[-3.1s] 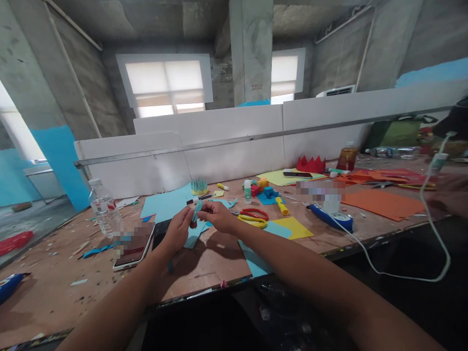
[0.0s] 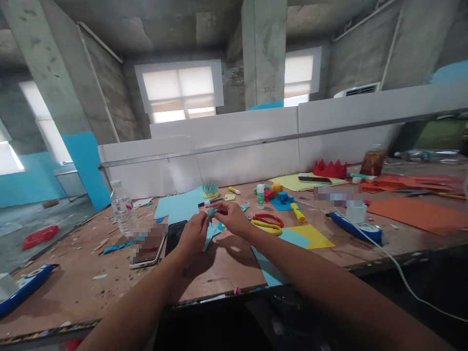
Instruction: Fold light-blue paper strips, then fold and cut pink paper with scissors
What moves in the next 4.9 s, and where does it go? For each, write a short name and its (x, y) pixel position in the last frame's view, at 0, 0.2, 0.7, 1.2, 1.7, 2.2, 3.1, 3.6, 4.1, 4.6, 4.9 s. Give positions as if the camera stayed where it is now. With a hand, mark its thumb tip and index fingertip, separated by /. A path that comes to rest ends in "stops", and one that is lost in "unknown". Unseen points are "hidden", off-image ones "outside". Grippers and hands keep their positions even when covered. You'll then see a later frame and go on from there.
left hand: (209, 217)/(210, 225) (210, 217)/(210, 226) (211, 217)/(211, 223) (207, 218)/(209, 224) (209, 218)/(211, 226) (211, 220)/(212, 227) (211, 219)/(215, 222) (213, 220)/(216, 223) (209, 216)/(213, 215) (207, 216)/(206, 216) (208, 216)/(206, 210)
right hand: (213, 214)/(209, 208) (214, 215)/(209, 207) (212, 217)/(211, 213) (211, 219)/(209, 217) (213, 219)/(210, 216) (213, 220)/(211, 218) (213, 218)/(212, 219) (213, 220)/(212, 218) (211, 220)/(209, 220) (212, 217)/(209, 211) (212, 220)/(209, 219)

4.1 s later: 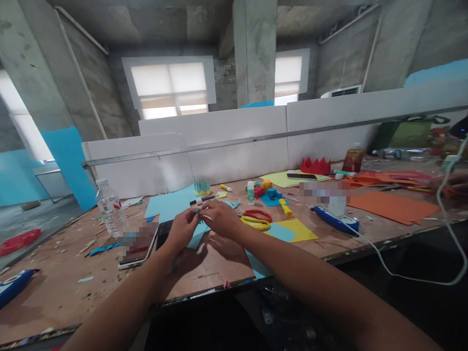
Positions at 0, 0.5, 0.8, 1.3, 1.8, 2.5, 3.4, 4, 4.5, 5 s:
left hand: (200, 214)/(203, 212) (198, 213)/(197, 213) (199, 213)/(197, 208) (199, 215)/(200, 204) (198, 214)/(199, 202) (197, 214)/(197, 202) stops
right hand: (202, 217)/(199, 217) (202, 214)/(200, 208) (202, 217)/(200, 216) (202, 216)/(203, 220) (200, 214)/(202, 218) (199, 216)/(202, 211) (201, 214)/(203, 210) (202, 214)/(204, 210) (202, 211)/(202, 201) (202, 210)/(203, 202)

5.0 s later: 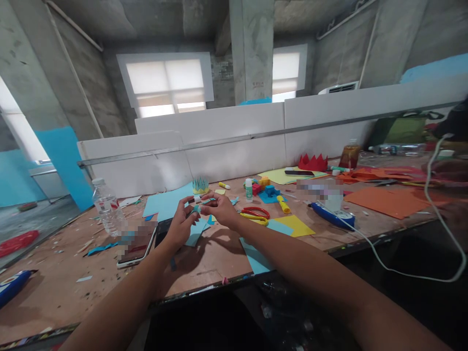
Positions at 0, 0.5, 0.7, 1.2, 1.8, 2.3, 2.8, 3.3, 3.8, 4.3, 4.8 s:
left hand: (198, 213)/(194, 198) (193, 215)/(195, 203) (198, 215)/(197, 204) (201, 215)/(199, 206) (201, 211)/(200, 210) stops
right hand: (200, 208)/(202, 200) (199, 216)/(191, 203) (199, 214)/(191, 203) (203, 214)/(194, 206) (202, 211)/(198, 208) (201, 210)/(200, 204) (202, 211)/(200, 209) (203, 210)/(200, 208) (203, 214)/(200, 215) (200, 212)/(200, 210) (202, 208)/(200, 198)

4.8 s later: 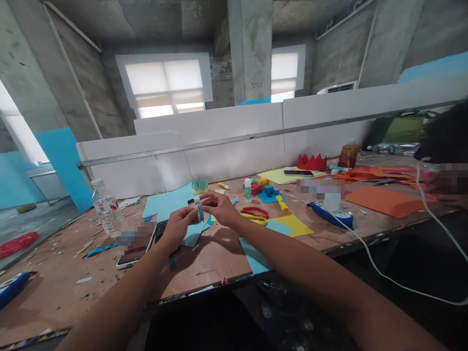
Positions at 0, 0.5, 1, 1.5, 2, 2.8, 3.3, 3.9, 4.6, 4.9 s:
left hand: (199, 209)/(200, 212) (200, 210)/(199, 220) (198, 208)/(199, 219) (198, 211)/(200, 217) (201, 214)/(202, 218) (200, 214)/(202, 218) (199, 216)/(203, 217) (197, 211)/(202, 215) (195, 209)/(197, 219) (195, 209)/(196, 221)
right hand: (201, 209)/(199, 199) (199, 211)/(199, 199) (198, 209)/(198, 201) (199, 210)/(197, 204) (199, 212)/(195, 207) (200, 213)/(198, 210) (202, 215)/(198, 212) stops

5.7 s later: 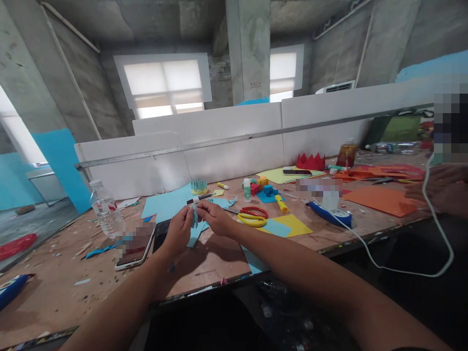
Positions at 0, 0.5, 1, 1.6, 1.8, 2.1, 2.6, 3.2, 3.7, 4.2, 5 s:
left hand: (193, 209)/(195, 220) (192, 209)/(195, 217) (194, 211)/(197, 212) (194, 212)/(197, 208) (194, 212)/(197, 211) (195, 211)/(198, 217) (196, 212)/(197, 218) (196, 211)/(197, 217) (195, 208)/(196, 208) (195, 210)/(196, 205) (197, 210)/(195, 203)
right hand: (196, 210)/(199, 216) (197, 209)/(199, 213) (198, 211)/(195, 207) (198, 211)/(198, 209) (197, 209)/(196, 207) (198, 207)/(195, 206) (199, 211)/(194, 202) (199, 216)/(197, 215) (196, 218)/(195, 220) (198, 214)/(195, 209) (198, 215)/(197, 215)

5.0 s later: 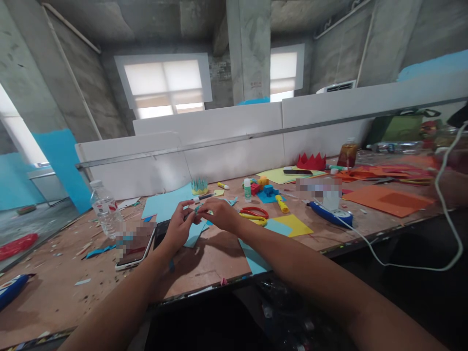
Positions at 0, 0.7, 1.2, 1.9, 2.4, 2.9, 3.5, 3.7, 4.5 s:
folded light-blue paper strip: (196, 210) (194, 214) (195, 216) (193, 221) (196, 211) stops
left hand: (197, 210)/(195, 204) (193, 218)/(194, 208) (193, 221)/(193, 208) (195, 216)/(198, 213) (197, 215)/(200, 212) (193, 214)/(196, 212) (193, 215)/(193, 215) stops
right hand: (198, 215)/(197, 215) (198, 216)/(192, 206) (201, 216)/(191, 207) (195, 225)/(189, 219) (199, 211)/(195, 205) (196, 217)/(197, 211) stops

